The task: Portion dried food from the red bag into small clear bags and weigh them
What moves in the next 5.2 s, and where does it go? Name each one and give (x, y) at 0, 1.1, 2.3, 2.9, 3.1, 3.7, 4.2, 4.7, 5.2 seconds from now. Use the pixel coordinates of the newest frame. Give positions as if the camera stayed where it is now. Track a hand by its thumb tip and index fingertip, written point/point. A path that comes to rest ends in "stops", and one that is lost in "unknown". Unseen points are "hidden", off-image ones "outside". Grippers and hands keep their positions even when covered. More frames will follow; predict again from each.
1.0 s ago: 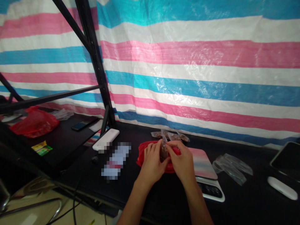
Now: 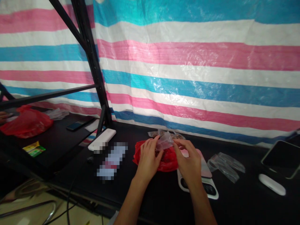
small clear zip bag: (165, 141) (219, 150) stops
small clear zip bag: (180, 136) (180, 135) (160, 147) (163, 146) (163, 142) (162, 145) (164, 150) (162, 147) (166, 144)
left hand: (161, 150)/(160, 136) (153, 145)/(159, 142) (168, 153)/(170, 159) (160, 142)/(159, 147) (158, 140)/(156, 147) (162, 151)/(161, 139) (167, 158)/(166, 138) (164, 154)/(162, 138) (163, 152)/(160, 137)
right hand: (176, 143)/(173, 142) (178, 138)/(178, 140) (165, 148)/(163, 150) (170, 146)/(169, 144) (171, 145)/(172, 139) (167, 145)/(167, 142) (169, 146)/(166, 146) (167, 148)/(164, 145) (176, 144)/(174, 142)

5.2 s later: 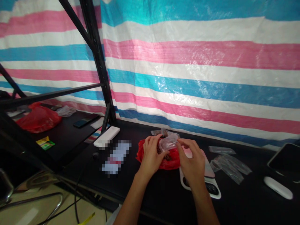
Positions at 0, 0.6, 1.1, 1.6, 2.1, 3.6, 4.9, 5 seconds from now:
small clear zip bag: (169, 142) (202, 146) (206, 148) stops
small clear zip bag: (174, 135) (174, 135) (171, 136) (177, 132) (158, 140) (165, 145) (169, 143) (169, 143)
left hand: (165, 150)/(163, 136) (146, 149)/(140, 138) (142, 151)/(137, 134) (157, 148)/(162, 146) (158, 135)/(157, 142) (159, 141)/(161, 145) (165, 150)/(166, 138) (165, 149)/(166, 140)
right hand: (179, 143)/(177, 140) (192, 143)/(190, 139) (179, 138)/(174, 136) (174, 137)/(173, 134) (162, 156)/(156, 148) (172, 143)/(173, 140) (176, 145)/(172, 143) (176, 145)/(172, 144)

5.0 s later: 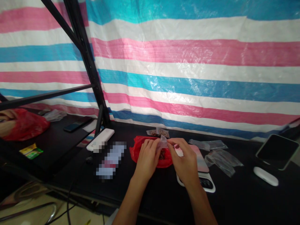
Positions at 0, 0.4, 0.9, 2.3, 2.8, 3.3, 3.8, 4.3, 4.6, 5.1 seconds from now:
small clear zip bag: (163, 142) (187, 138) (200, 143) (217, 151) stops
small clear zip bag: (163, 132) (163, 132) (163, 132) (165, 136) (166, 140) (169, 143) (164, 141) (161, 139) (161, 141) (171, 135)
left hand: (160, 148)/(161, 139) (158, 144)/(158, 133) (138, 148)/(137, 138) (165, 140)/(164, 144) (174, 146)/(178, 147) (167, 140)/(166, 147) (164, 151)/(162, 134) (156, 146)/(157, 135) (162, 149)/(160, 135) (159, 146)/(159, 131)
right hand: (170, 143)/(167, 143) (199, 140)/(197, 138) (204, 140)/(202, 137) (177, 142)/(171, 134) (176, 143)/(173, 146) (185, 139)/(182, 138) (169, 140)/(169, 136) (169, 141)/(167, 139) (167, 142)/(164, 140) (183, 138)/(182, 134)

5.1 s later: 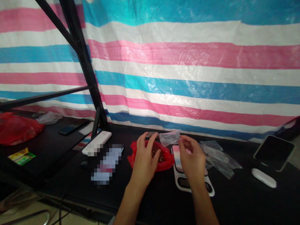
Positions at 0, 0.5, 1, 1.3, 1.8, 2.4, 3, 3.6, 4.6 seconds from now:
small clear zip bag: (169, 137) (199, 143) stops
small clear zip bag: (151, 134) (151, 134) (151, 134) (155, 134) (164, 134) (163, 143) (159, 145) (160, 145) (155, 146)
left hand: (157, 148)/(157, 134) (137, 142)/(137, 133) (135, 142)/(138, 136) (150, 140)/(150, 142) (164, 144)/(164, 147) (166, 144)/(166, 147) (162, 145)/(162, 148) (163, 146)/(162, 150) (150, 142)/(149, 149)
right hand: (181, 140)/(181, 137) (202, 146)/(201, 139) (152, 134)/(152, 136) (163, 138)/(158, 131) (170, 139)/(167, 130) (167, 145)/(164, 145) (163, 147)/(160, 147) (165, 148)/(162, 150) (165, 139)/(165, 136)

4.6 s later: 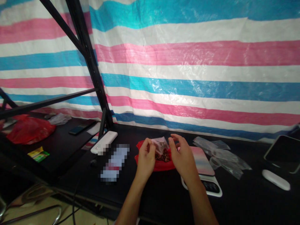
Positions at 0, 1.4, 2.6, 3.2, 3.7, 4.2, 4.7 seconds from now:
small clear zip bag: (160, 146) (159, 141) (162, 138) (180, 133) (225, 146) (229, 149) (230, 151)
left hand: (156, 142)/(154, 149) (157, 149)/(156, 137) (152, 150)/(148, 134) (148, 160)/(150, 165) (165, 155)/(169, 155) (190, 175)/(195, 176) (203, 179)/(204, 171)
right hand: (170, 138)/(170, 135) (165, 141)/(166, 129) (173, 138)/(173, 129) (191, 136)/(192, 131) (234, 151)/(235, 146) (219, 155)/(213, 151) (232, 156)/(232, 153)

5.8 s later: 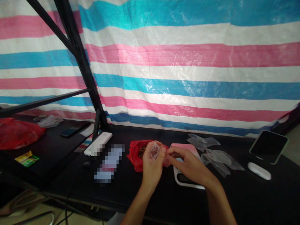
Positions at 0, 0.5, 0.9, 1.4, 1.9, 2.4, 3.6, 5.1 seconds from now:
small clear zip bag: (155, 151) (121, 144) (140, 149) (136, 149) (133, 147) (143, 150) (145, 153) (131, 152)
small clear plastic scoop cup: (206, 159) (207, 160) (182, 142) (156, 153) (149, 150) (151, 144) (149, 150) (162, 137)
left hand: (163, 146)/(161, 147) (131, 136)/(127, 138) (143, 146)/(141, 146) (142, 147)/(140, 148) (141, 144)/(139, 146) (144, 147)/(145, 145) (150, 152)/(150, 146) (135, 153)/(131, 151)
right hand: (166, 155)/(163, 159) (206, 162)/(204, 155) (180, 145)/(179, 134) (158, 156)/(152, 149) (148, 152)/(146, 145) (153, 148)/(151, 139) (153, 151)/(146, 145) (164, 140)/(162, 133)

